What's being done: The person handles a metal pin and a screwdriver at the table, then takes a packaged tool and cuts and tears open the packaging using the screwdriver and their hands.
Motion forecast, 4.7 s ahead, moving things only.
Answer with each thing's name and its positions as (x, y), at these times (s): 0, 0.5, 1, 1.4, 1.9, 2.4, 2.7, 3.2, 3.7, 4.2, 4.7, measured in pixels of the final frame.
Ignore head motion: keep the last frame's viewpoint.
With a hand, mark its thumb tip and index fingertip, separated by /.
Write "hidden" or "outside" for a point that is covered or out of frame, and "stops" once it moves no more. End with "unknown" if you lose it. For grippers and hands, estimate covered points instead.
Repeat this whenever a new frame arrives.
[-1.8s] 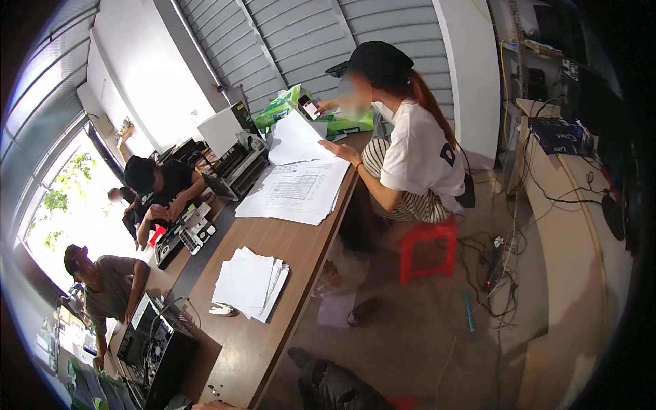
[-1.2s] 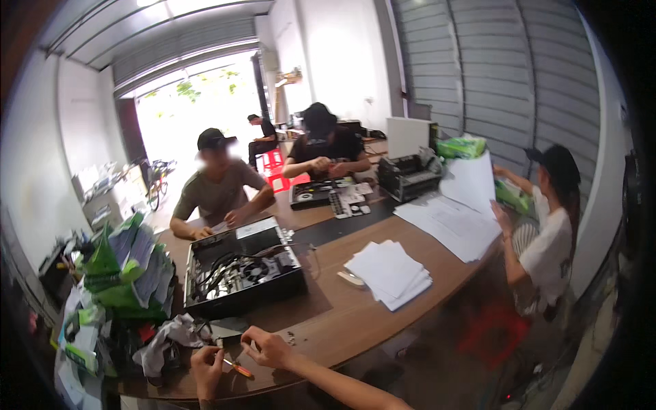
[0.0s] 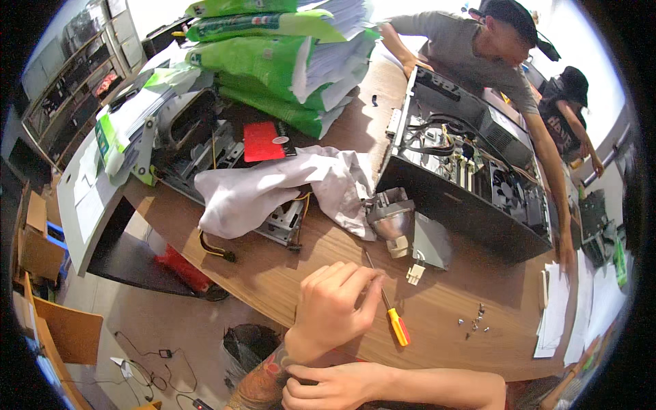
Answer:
small metal pin: hidden hidden hidden hidden hidden (386, 288) (382, 298) (378, 301) (377, 302) (378, 301) (373, 296)
left hand: (377, 282)/(372, 278) (382, 287)/(377, 283) (380, 287)/(374, 284) (378, 285)/(372, 282) (376, 279)/(372, 276) (372, 291)/(379, 278) (376, 304)/(378, 294) (372, 303)/(371, 297) (371, 305)/(371, 298) (373, 306)/(371, 298) (368, 297)/(364, 294)
right hand: outside/(299, 403) outside/(310, 404) outside/(305, 404) outside/(302, 407) (301, 408)/(306, 401) (399, 298)/(404, 291) (388, 304)/(390, 295) (385, 302)/(391, 297) (382, 309)/(387, 302) (384, 310)/(387, 303) (377, 309)/(380, 303)

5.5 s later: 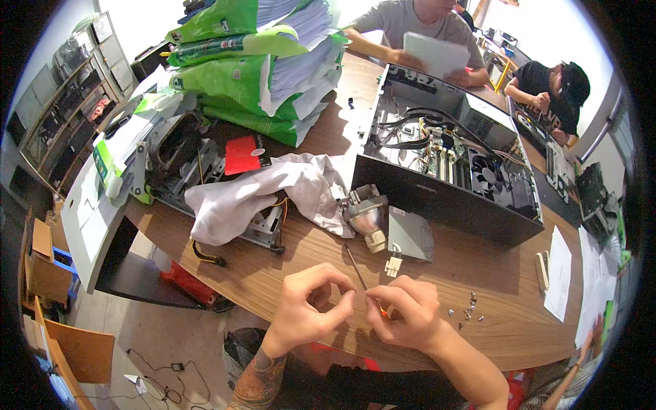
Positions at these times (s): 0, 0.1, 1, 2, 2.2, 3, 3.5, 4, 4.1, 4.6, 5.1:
yellow and red screwdriver: (369, 294) (368, 294) (386, 284) (405, 259) (415, 271) (405, 272) (399, 276) (394, 276) (399, 274) (405, 284) (407, 284)
small metal pin: (357, 291) (346, 284) (326, 267) (341, 277) (343, 277) (343, 278) (343, 278) hidden hidden hidden hidden
left hand: (350, 293)/(348, 289) (343, 286)/(339, 283) (323, 271)/(322, 269) (338, 279)/(336, 278) (337, 282)/(337, 278) (337, 282)/(336, 279) (339, 279)/(336, 278) (336, 276)/(332, 277) (335, 275)/(332, 275) (340, 281)/(334, 279) (349, 293)/(344, 286)
right hand: (369, 302)/(373, 294) (369, 299)/(378, 290) (383, 294)/(389, 288) (405, 274)/(400, 263) (405, 277)/(410, 264) (397, 280)/(404, 267) (392, 281)/(400, 269) (389, 278)/(393, 268) (392, 275)/(395, 267) (395, 278)/(412, 260) (393, 279)/(401, 271)

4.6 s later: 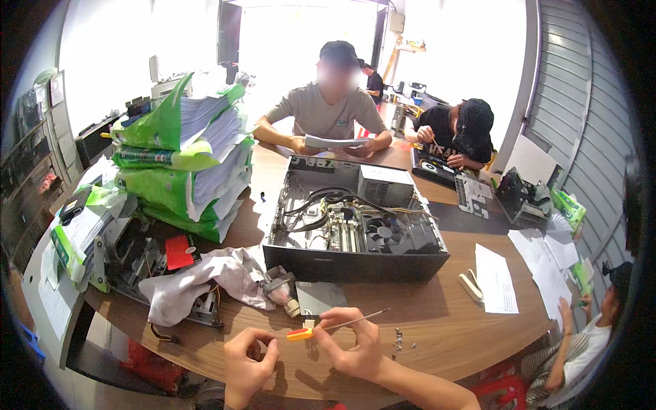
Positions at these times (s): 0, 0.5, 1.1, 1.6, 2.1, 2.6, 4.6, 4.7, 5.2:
yellow and red screwdriver: (315, 331) (316, 331) (308, 342) (306, 344) (307, 339) (309, 327) (301, 344) stops
left hand: (275, 344)/(270, 342) (287, 352)/(280, 347) (293, 357)/(290, 349) (294, 355)/(290, 349) (292, 353)/(285, 348) (274, 343)/(269, 341) (277, 345)/(273, 337) stops
right hand: (314, 331)/(323, 314) (314, 332)/(318, 324) (303, 341)/(309, 338) (304, 339)/(306, 336) (303, 340)/(310, 335) (309, 335)/(307, 338) (303, 344)/(285, 336) (303, 344)/(285, 336) (302, 351)/(285, 342)

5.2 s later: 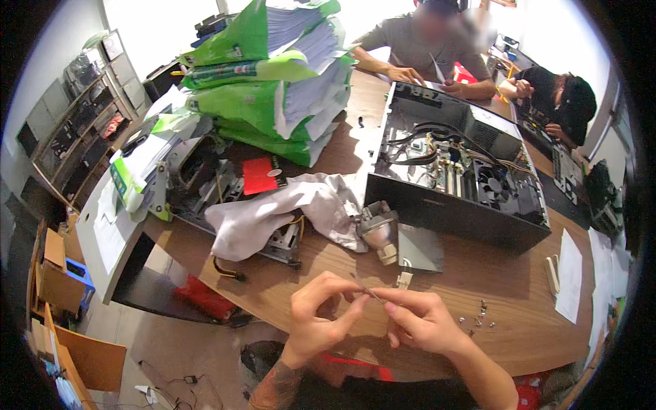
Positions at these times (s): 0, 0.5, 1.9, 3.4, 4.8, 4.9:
yellow and red screwdriver: (381, 301) (386, 300) (360, 289) (401, 295) (426, 303) (424, 309)
red stapler packaging card: (262, 174) (262, 174) (259, 173) (339, 216) (381, 270) (371, 270)
left hand: (361, 297)/(357, 288) (367, 297)/(364, 290) (252, 164)/(226, 153) (328, 280)/(320, 248) (361, 313)/(365, 287) (357, 310)/(359, 286)
right hand: (386, 307)/(369, 293) (391, 308)/(375, 292) (373, 300)/(377, 298) (398, 300)/(407, 302) (396, 301)/(398, 297) (392, 307)/(390, 297)

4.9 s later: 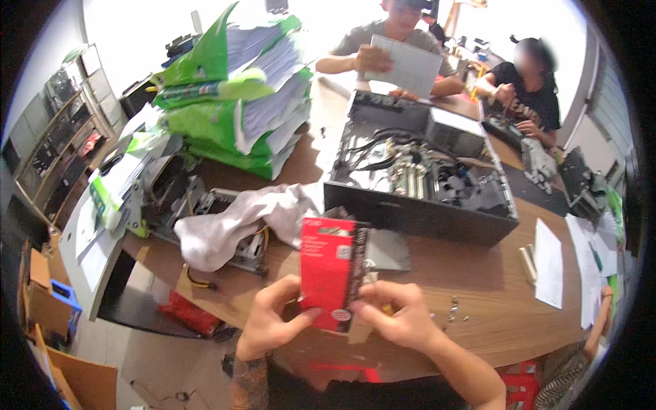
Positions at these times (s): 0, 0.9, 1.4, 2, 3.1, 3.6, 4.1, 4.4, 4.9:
yellow and red screwdriver: (387, 307) (379, 302) (385, 295) (379, 302) (391, 299) (400, 300) (383, 319) (396, 317) (396, 299)
red stapler packaging card: (332, 274) (314, 273) (321, 268) (316, 280) (344, 271) (350, 257) (328, 310) (333, 294) (343, 314)
left hand: (321, 313)/(320, 289) (320, 305)/(312, 278) (320, 312)/(313, 284) (315, 326)/(309, 292) (319, 316)/(319, 290) (318, 310)/(320, 280) (304, 291)/(313, 269) (314, 298)/(309, 263) (330, 311)/(332, 290)
right hand: (355, 308)/(352, 298) (348, 311)/(344, 296) (354, 303)/(353, 291) (352, 310)/(345, 301) (360, 308)/(359, 307) (367, 300)/(364, 303) (372, 297)/(355, 291) (378, 301)/(366, 275) (361, 307)/(362, 288)

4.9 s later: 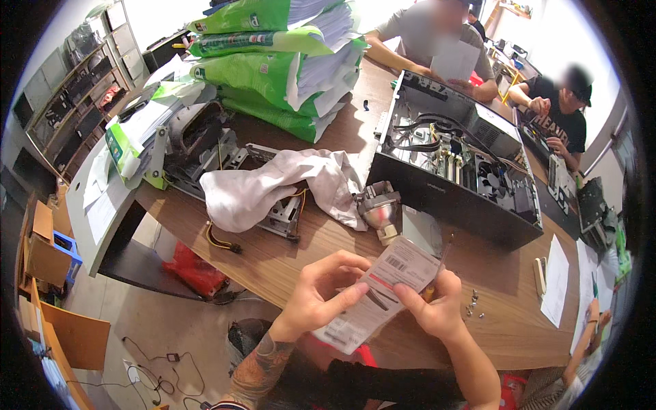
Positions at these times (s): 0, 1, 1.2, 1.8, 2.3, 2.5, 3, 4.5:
yellow and red screwdriver: (432, 285) (430, 283) (429, 280) (426, 273) (417, 281) (418, 282) (423, 279) (428, 279)
left hand: (366, 290)/(370, 267) (359, 283)/(358, 263) (363, 282)/(361, 261) (362, 275)/(361, 252) (361, 278)/(356, 262) (358, 278)/(356, 261) (358, 275)/(358, 253) (370, 288)/(364, 234)
right hand: (396, 289)/(399, 270) (394, 289)/(398, 283) (392, 285)/(397, 277) (395, 274)/(398, 269) (387, 286)/(391, 273) (384, 288)/(387, 273) (390, 282)/(393, 269) (389, 312)/(406, 245)

